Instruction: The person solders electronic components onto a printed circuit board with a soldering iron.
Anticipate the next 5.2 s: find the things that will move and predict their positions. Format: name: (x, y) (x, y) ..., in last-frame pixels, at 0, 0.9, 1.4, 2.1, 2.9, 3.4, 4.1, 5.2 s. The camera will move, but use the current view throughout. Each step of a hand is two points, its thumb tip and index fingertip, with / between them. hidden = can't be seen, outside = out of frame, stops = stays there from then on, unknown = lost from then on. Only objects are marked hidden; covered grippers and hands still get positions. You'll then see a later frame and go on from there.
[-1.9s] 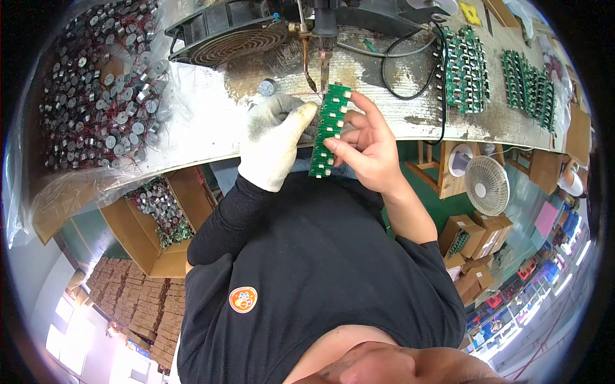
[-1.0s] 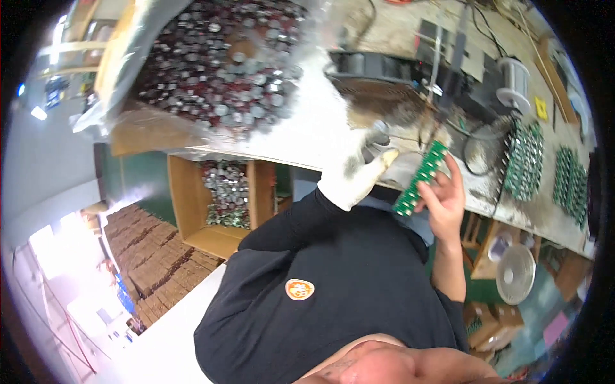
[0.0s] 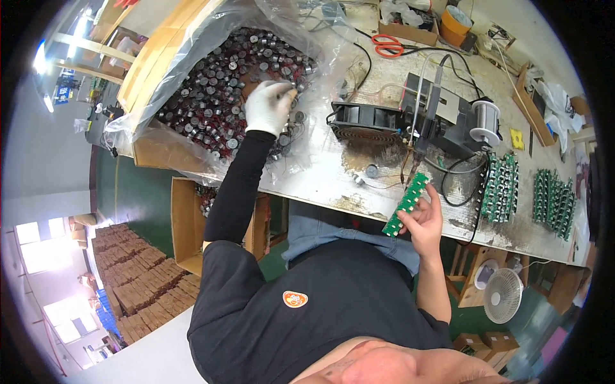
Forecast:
small round wired metal component: hidden (327, 156) (327, 156) (322, 174) (359, 180) hidden hidden hidden
left hand: (294, 93)/(290, 88) (294, 147)/(279, 132) (339, 162)/(324, 151) (306, 165)/(299, 161) (376, 200)/(378, 198) (386, 198)/(386, 197) (388, 193)/(388, 194) (390, 195)/(389, 196)

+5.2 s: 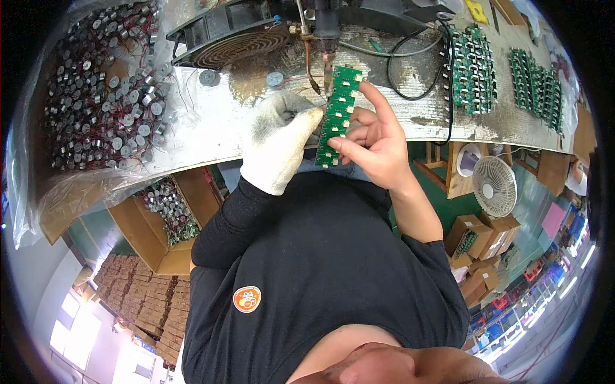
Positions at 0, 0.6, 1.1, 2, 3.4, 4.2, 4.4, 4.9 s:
green circuit board strip: (338, 116) (341, 114) (343, 108) (344, 108) (339, 101) (336, 106) (337, 104) (342, 97)
small round wired metal component: (209, 78) (209, 78) (209, 78) (226, 132) hidden hidden hidden hidden
left hand: (313, 111)/(312, 111) (285, 127)/(276, 118) (181, 102)/(175, 85) (234, 135)/(225, 122) (237, 115)/(234, 98) (304, 114)/(306, 115) (308, 111)/(308, 113) (308, 107)/(308, 109)
right hand: (337, 144)/(357, 81) (337, 141)/(357, 85) (341, 130)/(358, 82) (343, 130)/(359, 83) (338, 136)/(356, 78) (333, 145)/(346, 91) (334, 142)/(348, 89) (336, 137)/(353, 84)

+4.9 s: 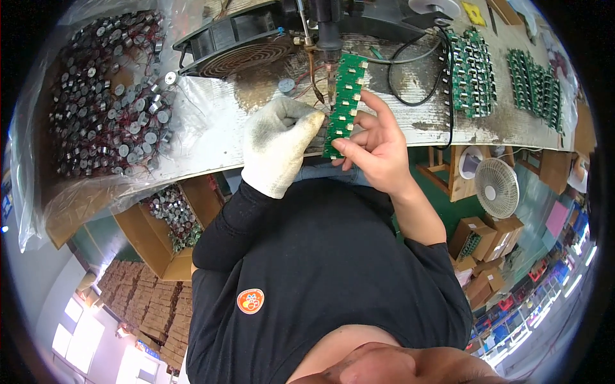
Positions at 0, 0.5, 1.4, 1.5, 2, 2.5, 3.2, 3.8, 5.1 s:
green circuit board strip: (346, 106) (345, 110) (341, 110) (341, 110) (350, 101) (347, 99) (346, 99) (346, 100) (348, 92)
small round wired metal component: (285, 84) (281, 89) (281, 89) (281, 89) (281, 89) (281, 89) (281, 89) (281, 89) (299, 77)
small round wired metal component: hidden hidden hidden hidden hidden hidden (140, 105) (239, 113) hidden
left hand: (313, 116)/(313, 117) (315, 122)/(315, 122) (317, 120)/(314, 123) (312, 124)/(305, 122) (169, 122)/(158, 121) (143, 120)/(137, 123) (132, 110)/(129, 109) (225, 122)/(228, 111) (318, 119)/(316, 119)
right hand: (341, 145)/(356, 92) (340, 148)/(355, 97) (337, 149)/(352, 97) (337, 148)/(352, 97) (344, 131)/(359, 87) (342, 129)/(355, 86) unknown

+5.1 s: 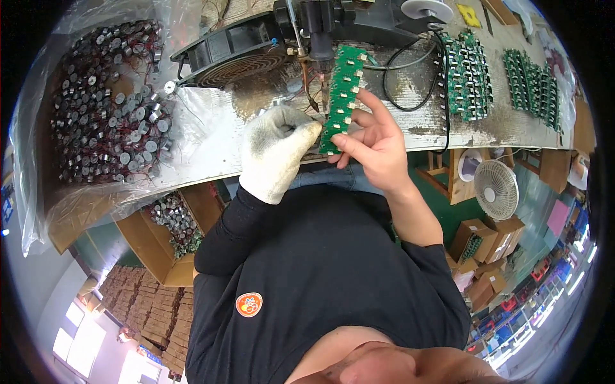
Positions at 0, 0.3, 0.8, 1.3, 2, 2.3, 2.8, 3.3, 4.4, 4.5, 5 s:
green circuit board strip: (343, 99) (343, 103) (342, 105) (344, 103) (354, 94) (353, 93) (356, 95) (354, 92) (342, 89) (343, 89) (344, 82)
small round wired metal component: hidden hidden hidden hidden hidden hidden (113, 105) (158, 115) hidden hidden hidden
left hand: (313, 126)/(312, 127) (313, 129)/(312, 129) (312, 125)/(311, 127) (314, 123)/(311, 125) (230, 135)/(213, 127) (134, 140)/(122, 140) (123, 117)/(119, 111) (155, 131)/(164, 123) (316, 128)/(316, 127) (315, 127)/(316, 126) (310, 122)/(308, 121)
right hand: (339, 140)/(351, 90) (339, 142)/(352, 92) (338, 146)/(351, 95) (339, 145)/(355, 94) (349, 129)/(364, 87) (347, 124)/(361, 83) (351, 123)/(366, 84) (348, 124)/(364, 81) (340, 136)/(347, 91) (341, 136)/(349, 92) (338, 129)/(348, 86)

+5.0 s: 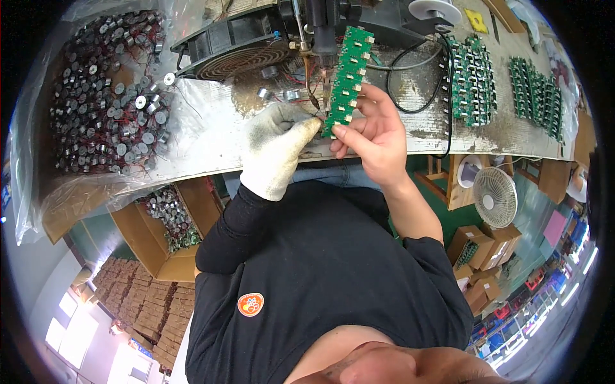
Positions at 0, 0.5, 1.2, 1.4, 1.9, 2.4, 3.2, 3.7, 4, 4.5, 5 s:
green circuit board strip: (349, 82) (349, 88) (346, 88) (349, 86) (346, 87) (354, 86) (354, 83) (350, 78) (355, 73) (361, 68) (356, 75)
left hand: (312, 121)/(310, 120) (314, 129)/(312, 128) (318, 128)/(313, 129) (319, 128)/(314, 128) (316, 127)/(312, 125) (136, 146)/(125, 145) (180, 127)/(177, 122) (314, 134)/(313, 135) (314, 126)/(317, 129) (313, 123)/(316, 124) (313, 129)/(313, 129)
right hand: (340, 130)/(353, 87) (341, 138)/(352, 95) (340, 137)/(351, 93) (342, 136)/(353, 92) (338, 136)/(351, 92) (348, 128)/(360, 91) (346, 131)/(359, 89) (344, 130)/(355, 83) (345, 123)/(359, 78) (347, 121)/(362, 75) (345, 126)/(361, 81)

